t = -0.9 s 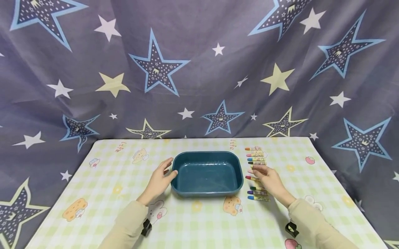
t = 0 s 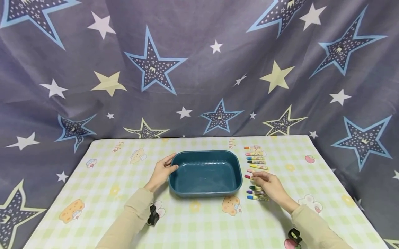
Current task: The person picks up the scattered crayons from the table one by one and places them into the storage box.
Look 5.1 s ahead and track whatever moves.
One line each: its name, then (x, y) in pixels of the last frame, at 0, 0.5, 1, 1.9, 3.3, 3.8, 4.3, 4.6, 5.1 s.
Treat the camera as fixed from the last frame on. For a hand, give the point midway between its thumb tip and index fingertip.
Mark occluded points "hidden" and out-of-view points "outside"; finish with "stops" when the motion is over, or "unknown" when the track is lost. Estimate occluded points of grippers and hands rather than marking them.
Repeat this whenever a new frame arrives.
orange crayon: (252, 147) (252, 147) (252, 147) (251, 148) (215, 151) (205, 159) (205, 166) stops
right hand: (247, 175) (256, 162) (254, 146) (250, 148) (216, 149) (204, 157) (204, 164) (205, 164) (206, 160)

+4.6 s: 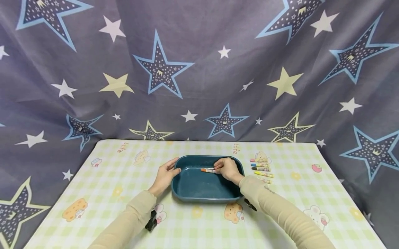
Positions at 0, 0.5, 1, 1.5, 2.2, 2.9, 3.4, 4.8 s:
pink crayon: (259, 160) (259, 160) (259, 160) (259, 160) (258, 160) (258, 159) (260, 151) (208, 169)
right hand: (209, 168) (210, 164) (224, 157) (256, 148) (255, 158) (256, 158) (258, 151) (206, 168)

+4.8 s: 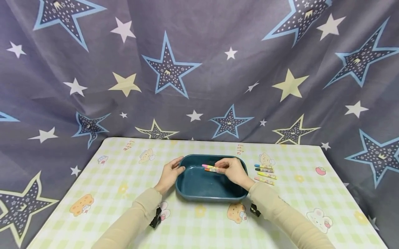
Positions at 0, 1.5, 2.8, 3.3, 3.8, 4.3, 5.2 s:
right hand: (210, 167) (214, 167) (251, 156) (264, 160) stops

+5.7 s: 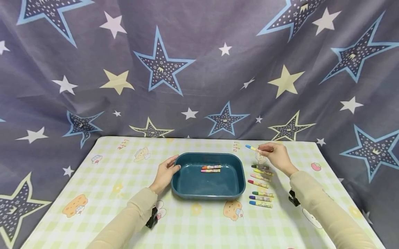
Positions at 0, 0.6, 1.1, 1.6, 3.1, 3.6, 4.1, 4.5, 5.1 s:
light blue crayon: (254, 149) (223, 155) (212, 164) (211, 170) (211, 175) stops
right hand: (253, 149) (221, 154) (210, 163) (209, 169) (209, 163) (208, 161) (227, 158) (250, 157) (258, 162)

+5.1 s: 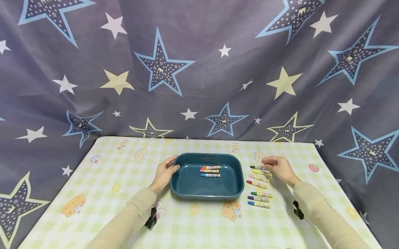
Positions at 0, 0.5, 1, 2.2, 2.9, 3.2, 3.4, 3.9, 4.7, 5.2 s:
black crayon: (259, 167) (258, 167) (258, 166) (241, 156) (215, 163) (211, 167) (210, 169) (210, 171) stops
right hand: (256, 163) (256, 164) (255, 165) (238, 155) (213, 161) (209, 165) (208, 167) (209, 169) (205, 163) (231, 156)

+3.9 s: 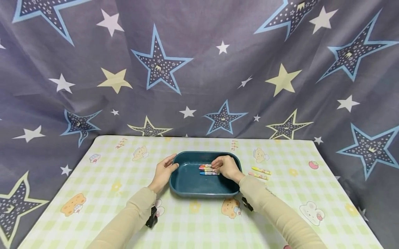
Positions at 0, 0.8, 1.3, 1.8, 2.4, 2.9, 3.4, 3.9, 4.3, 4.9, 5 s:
yellow crayon: (261, 170) (261, 170) (261, 170) (261, 170) (261, 170) (261, 169) (261, 162) (228, 158) (213, 162) (208, 169) (209, 170)
right hand: (208, 168) (204, 161) (230, 154) (254, 157) (255, 169) (256, 168) (256, 160) (224, 157) (210, 161) (206, 168) (207, 169)

